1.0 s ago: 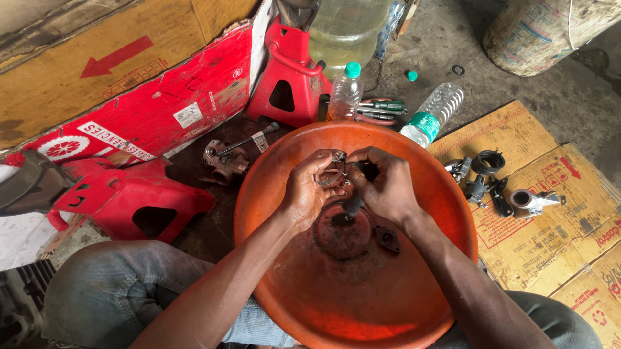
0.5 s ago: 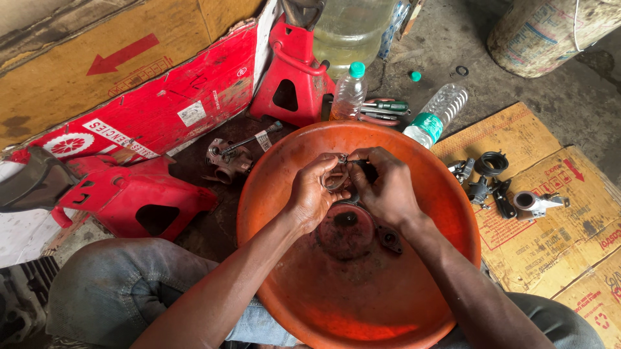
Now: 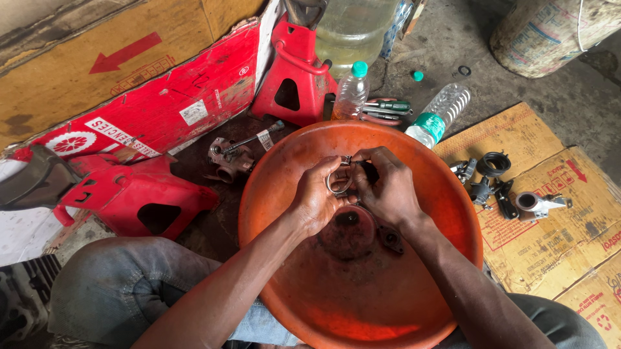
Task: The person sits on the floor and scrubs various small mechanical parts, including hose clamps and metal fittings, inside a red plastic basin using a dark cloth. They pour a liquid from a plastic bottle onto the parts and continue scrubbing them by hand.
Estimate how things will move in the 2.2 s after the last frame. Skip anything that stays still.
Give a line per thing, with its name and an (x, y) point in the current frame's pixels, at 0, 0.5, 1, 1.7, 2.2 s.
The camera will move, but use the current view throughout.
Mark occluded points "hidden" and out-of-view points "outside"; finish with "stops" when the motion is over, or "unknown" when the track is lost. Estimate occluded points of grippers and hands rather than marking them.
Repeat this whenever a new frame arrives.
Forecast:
dark cloth: (370, 174) (366, 184) (363, 184) (361, 186) (354, 194)

